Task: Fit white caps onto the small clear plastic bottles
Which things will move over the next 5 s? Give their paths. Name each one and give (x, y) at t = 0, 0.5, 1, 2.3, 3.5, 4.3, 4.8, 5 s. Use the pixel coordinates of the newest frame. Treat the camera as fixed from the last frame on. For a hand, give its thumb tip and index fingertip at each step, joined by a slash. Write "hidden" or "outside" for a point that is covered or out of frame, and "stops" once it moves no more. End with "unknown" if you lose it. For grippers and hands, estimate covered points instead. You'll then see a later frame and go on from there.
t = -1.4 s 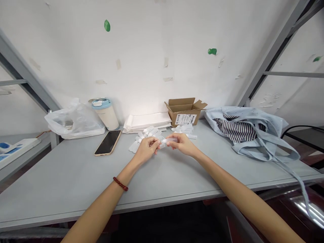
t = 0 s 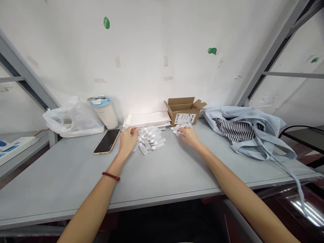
small clear plastic bottle with white cap: hidden (175, 131) (172, 131) (168, 136) (166, 139) (166, 137) (166, 139) (166, 140)
left hand: (138, 129)/(138, 130) (146, 132)/(144, 126) (157, 137)/(159, 136) (160, 136)/(160, 140) (159, 140)/(159, 146) (160, 136)/(158, 143) (161, 139)/(159, 146) (161, 140)/(159, 147)
right hand: (180, 134)/(177, 133) (178, 132)/(176, 131) (176, 128)/(173, 131) (171, 132)/(169, 134) (168, 135)/(167, 139) (169, 134)/(168, 137) (168, 137)/(167, 140) (168, 137)/(166, 140)

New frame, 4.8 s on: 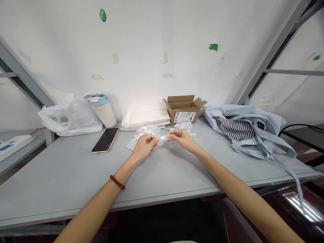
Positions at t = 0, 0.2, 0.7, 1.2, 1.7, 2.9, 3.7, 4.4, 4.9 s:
small clear plastic bottle with white cap: hidden hidden hidden hidden hidden (183, 133) (175, 135) (169, 138) (167, 139)
left hand: (160, 138)/(158, 145) (160, 139)/(158, 145) (161, 140)/(160, 147) (161, 137)/(159, 145) (160, 140)/(159, 148) (137, 140)/(134, 146) (152, 139)/(153, 144) (157, 138)/(160, 142) (159, 140)/(162, 143)
right hand: (168, 135)/(166, 138) (167, 135)/(166, 139) (167, 137)/(166, 139) (169, 133)/(168, 136) (166, 137)/(165, 141) (188, 137)/(184, 134) (174, 137)/(172, 135) (170, 140)/(166, 139) (169, 141)/(165, 140)

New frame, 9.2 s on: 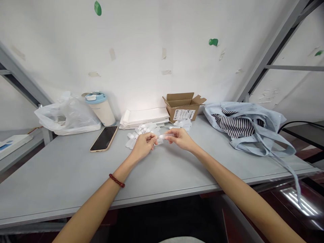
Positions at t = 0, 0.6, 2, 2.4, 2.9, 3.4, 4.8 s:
small clear plastic bottle with white cap: (165, 136) (165, 136) (165, 135) (165, 138) (176, 128) hidden hidden
left hand: (159, 138)/(158, 141) (159, 136)/(159, 139) (159, 136)/(158, 140) (158, 141)/(158, 146) (126, 127)/(126, 130) (135, 134)/(135, 137) (159, 139)/(160, 142)
right hand: (165, 137)/(164, 138) (165, 136)/(164, 136) (166, 136)/(165, 135) (165, 139)/(163, 138) (179, 130)/(175, 126) (183, 132)/(179, 129) (168, 138)/(166, 139)

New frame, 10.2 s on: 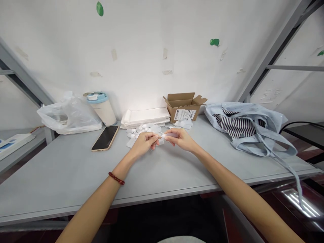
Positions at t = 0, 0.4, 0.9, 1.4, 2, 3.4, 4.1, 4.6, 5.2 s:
small clear plastic bottle with white cap: (167, 136) (167, 136) (166, 137) (166, 137) (179, 124) hidden hidden hidden hidden
small clear plastic bottle with white cap: hidden hidden hidden hidden hidden (171, 127) (168, 132) stops
left hand: (161, 136)/(160, 143) (162, 137)/(159, 144) (163, 139)/(161, 143) (163, 138)/(160, 143) (137, 129)/(138, 132) (154, 134)/(155, 131) (158, 134)/(159, 137) stops
right hand: (166, 138)/(164, 138) (166, 138)/(165, 139) (165, 137)/(167, 141) (165, 137)/(165, 140) (181, 129)/(178, 126) (171, 127)/(169, 130) (169, 129)/(173, 137) stops

